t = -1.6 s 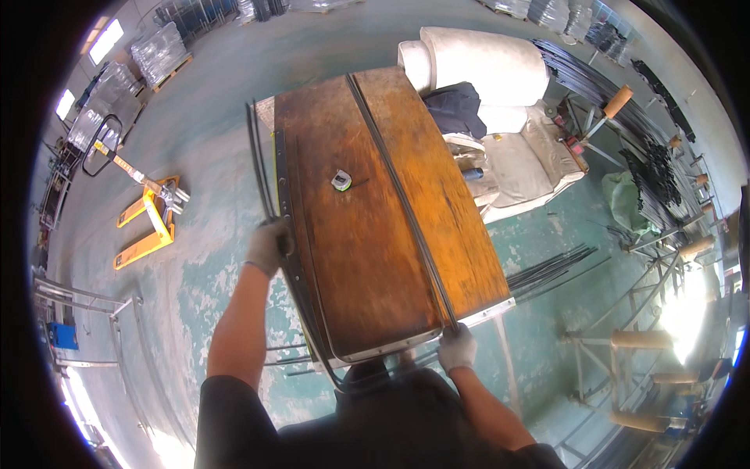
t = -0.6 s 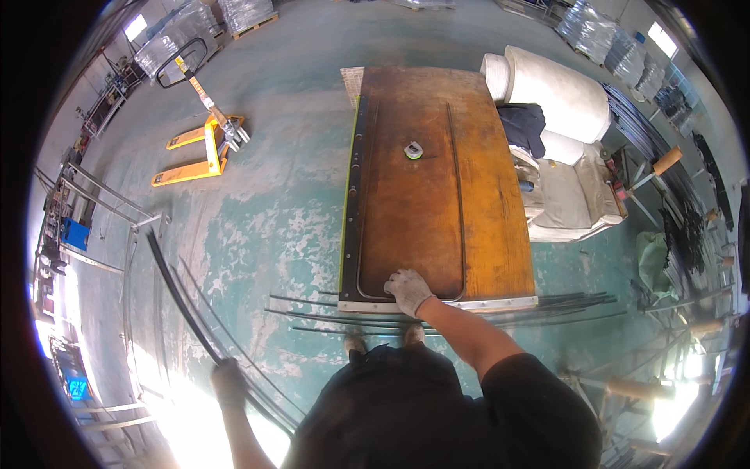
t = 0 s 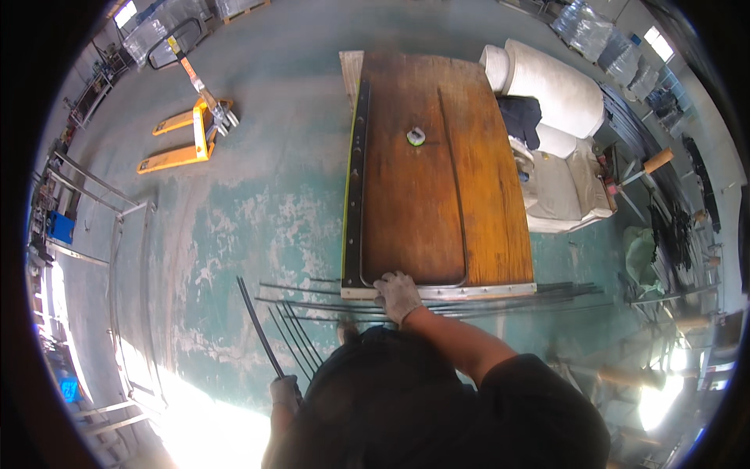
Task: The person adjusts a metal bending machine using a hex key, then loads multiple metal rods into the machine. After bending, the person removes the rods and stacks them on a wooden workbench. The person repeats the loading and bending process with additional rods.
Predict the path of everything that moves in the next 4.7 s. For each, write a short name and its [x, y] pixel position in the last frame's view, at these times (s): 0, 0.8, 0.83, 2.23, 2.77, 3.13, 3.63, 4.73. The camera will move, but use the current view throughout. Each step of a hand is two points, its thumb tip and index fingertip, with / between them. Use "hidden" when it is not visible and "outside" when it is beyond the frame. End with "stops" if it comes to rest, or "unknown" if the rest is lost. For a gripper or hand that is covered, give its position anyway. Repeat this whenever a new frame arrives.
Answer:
bundle of U-shaped black metal rods: [279, 373] [299, 368] [302, 366] [300, 369] [300, 361] [305, 367] [309, 368] [301, 372]
U-shaped black metal rod: [412, 285] [411, 286] [413, 284] [421, 263] [452, 253] [417, 282] [412, 285] [411, 286]
left hand: [295, 378]/[295, 380] [311, 376]/[307, 378] [313, 375]/[309, 377] [312, 375]/[309, 378] [311, 372]/[306, 372] [314, 376]/[307, 378] [321, 374]/[312, 378] [312, 381]/[307, 383]
right hand: [379, 297]/[381, 292] [396, 299]/[399, 289] [396, 298]/[399, 288] [411, 237]/[411, 232] [523, 220]/[502, 210] [467, 265]/[474, 262] [373, 305]/[372, 285] [400, 296]/[400, 290]

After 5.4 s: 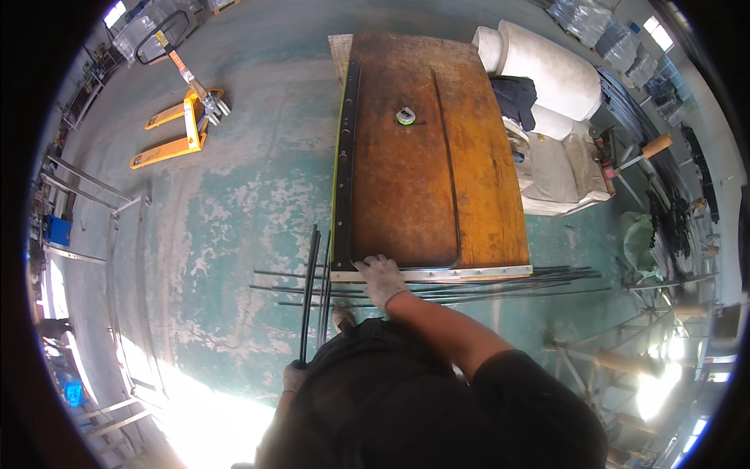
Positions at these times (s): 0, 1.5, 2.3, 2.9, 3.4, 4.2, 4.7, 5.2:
bundle of U-shaped black metal rods: [302, 356] [301, 358] [303, 360] [302, 357] [301, 349] [301, 355] [298, 362] [284, 340]
U-shaped black metal rod: [404, 267] [402, 267] [419, 264] [458, 228] [407, 251] [402, 266] [407, 267] [457, 232]
left hand: [311, 364]/[306, 366] [312, 362]/[306, 366] [313, 363]/[305, 371] [312, 359]/[306, 366] [309, 358]/[303, 360] [308, 363]/[304, 365] [305, 364]/[301, 367] [296, 341]/[293, 343]
right hand: [367, 287]/[362, 267] [350, 268]/[360, 262] [360, 252]/[368, 247] [511, 167]/[501, 169] [470, 222]/[464, 220] [370, 272]/[374, 267] [358, 264]/[363, 263] [430, 205]/[436, 213]

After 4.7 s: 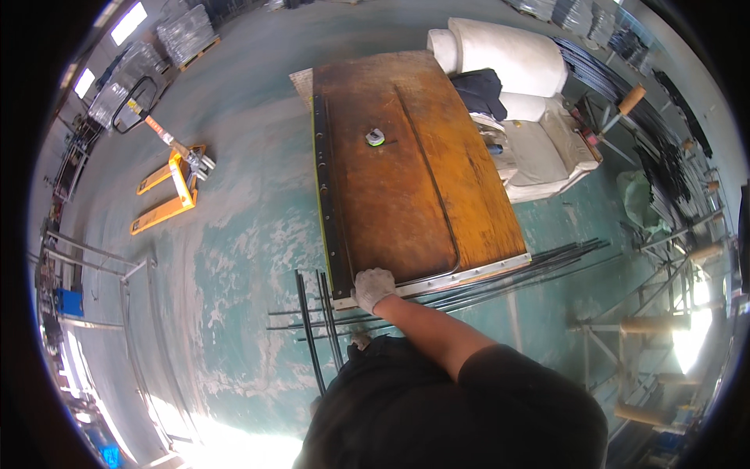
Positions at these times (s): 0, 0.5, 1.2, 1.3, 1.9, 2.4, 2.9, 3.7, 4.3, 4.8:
bundle of U-shaped black metal rods: [322, 392] [305, 373] [283, 361] [280, 361] [250, 336] [231, 314] [246, 296] [239, 257] [184, 269] [160, 312]
U-shaped black metal rod: [410, 281] [449, 237] [547, 347] [517, 361] [462, 343] [462, 343] hidden hidden hidden hidden
U-shaped black metal rod: hidden hidden hidden hidden hidden hidden hidden [339, 392] [344, 378] [391, 354]
left hand: [329, 393]/[326, 396] [317, 373]/[314, 375] [293, 367]/[293, 369] [290, 368]/[292, 369] [261, 339]/[259, 340] [246, 312]/[243, 315] [244, 277]/[258, 290] [233, 233]/[243, 243] [181, 244]/[184, 254] [147, 288]/[151, 293]
right hand: [358, 289]/[363, 287] [410, 219]/[418, 224] [593, 340]/[592, 339] [558, 369]/[557, 368] [525, 407]/[526, 410] [489, 413]/[489, 419] [445, 332]/[447, 324] [288, 351]/[303, 348] [265, 323]/[271, 322] [404, 190]/[385, 192]

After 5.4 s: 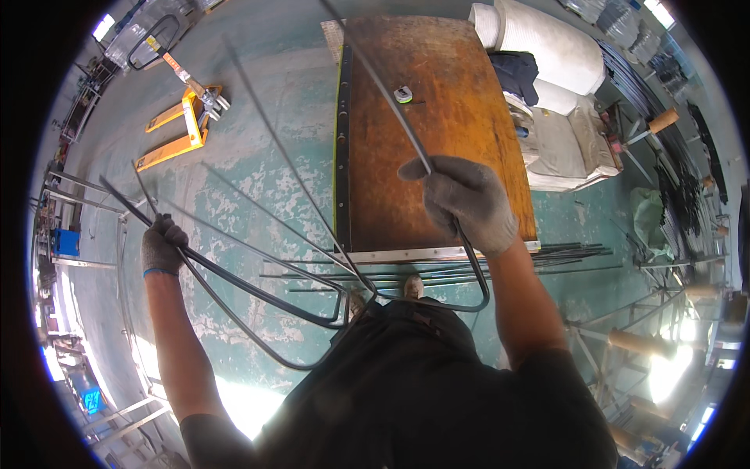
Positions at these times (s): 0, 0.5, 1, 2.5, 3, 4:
bundle of U-shaped black metal rods: [173, 243] [146, 224] [142, 245] [190, 300] [193, 292] [194, 316]
U-shaped black metal rod: [431, 304] [513, 304] [539, 293] [408, 241] [409, 245] [432, 238]
left hand: [158, 211]/[163, 215] [125, 191]/[134, 192] [122, 212]/[129, 215] [187, 278]/[189, 284] [191, 268]/[193, 277] [186, 293]/[192, 302]
right hand: [431, 180]/[411, 175] [477, 254]/[471, 249] [537, 258]/[522, 250] [387, 247]/[386, 245] [377, 261]/[378, 255] [373, 227]/[381, 223]

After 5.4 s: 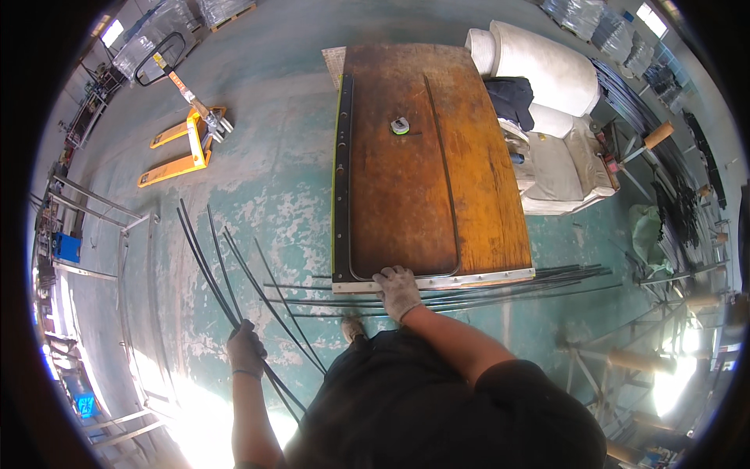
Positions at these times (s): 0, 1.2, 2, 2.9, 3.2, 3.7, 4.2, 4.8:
bundle of U-shaped black metal rods: [246, 338] [257, 345] [208, 308] [226, 341] [231, 351] [236, 330] [232, 310] [221, 314]
U-shaped black metal rod: [404, 276] [405, 275] [405, 276] [413, 275] [457, 246] [618, 364] [572, 318] hidden
left hand: [249, 322]/[249, 328] [255, 326]/[258, 331] [203, 285]/[214, 290] [225, 319]/[231, 328] [228, 330]/[230, 346] [234, 307]/[234, 318] [231, 287]/[234, 297] [223, 287]/[221, 299]
right hand: [379, 294]/[377, 281] [379, 293]/[377, 279] [362, 291]/[371, 273] [354, 275]/[363, 272] [399, 232]/[409, 234] [676, 269]/[668, 270] [579, 323]/[577, 331] [473, 338]/[472, 340]

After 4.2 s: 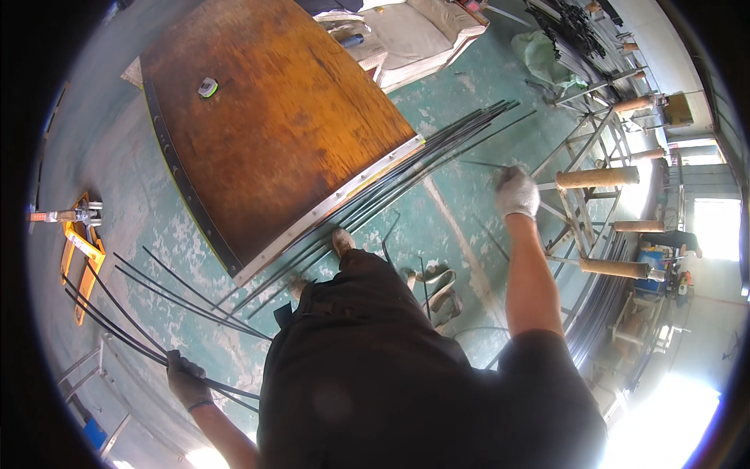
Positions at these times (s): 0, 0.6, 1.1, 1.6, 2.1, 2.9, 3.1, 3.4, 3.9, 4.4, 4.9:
bundle of U-shaped black metal rods: [185, 369] [178, 383] [141, 372] [96, 342] [99, 378] [172, 386] [184, 390] [197, 385] [205, 375] [214, 375] [228, 381]
U-shaped black metal rod: hidden hidden hidden [256, 368] [269, 318] [302, 187] [291, 203] [292, 222] [292, 223] [293, 221] [307, 205]
left hand: [170, 351]/[178, 357] [161, 359]/[167, 372] [124, 352]/[133, 350] [75, 327]/[84, 321] [76, 363]/[84, 357] [162, 371]/[165, 373] [176, 375]/[180, 377] [189, 372]/[193, 374] [198, 361]/[202, 363] [206, 359]/[210, 360] [221, 367]/[224, 368]
right hand: [503, 168]/[506, 177] [400, 236]/[403, 238] [368, 233]/[371, 225] [238, 382]/[239, 371] [235, 286]/[243, 290] [233, 216]/[236, 204] [254, 238]/[255, 226] [259, 253]/[260, 252] [264, 263]/[262, 254] [251, 254]/[256, 245] [239, 233]/[246, 223]

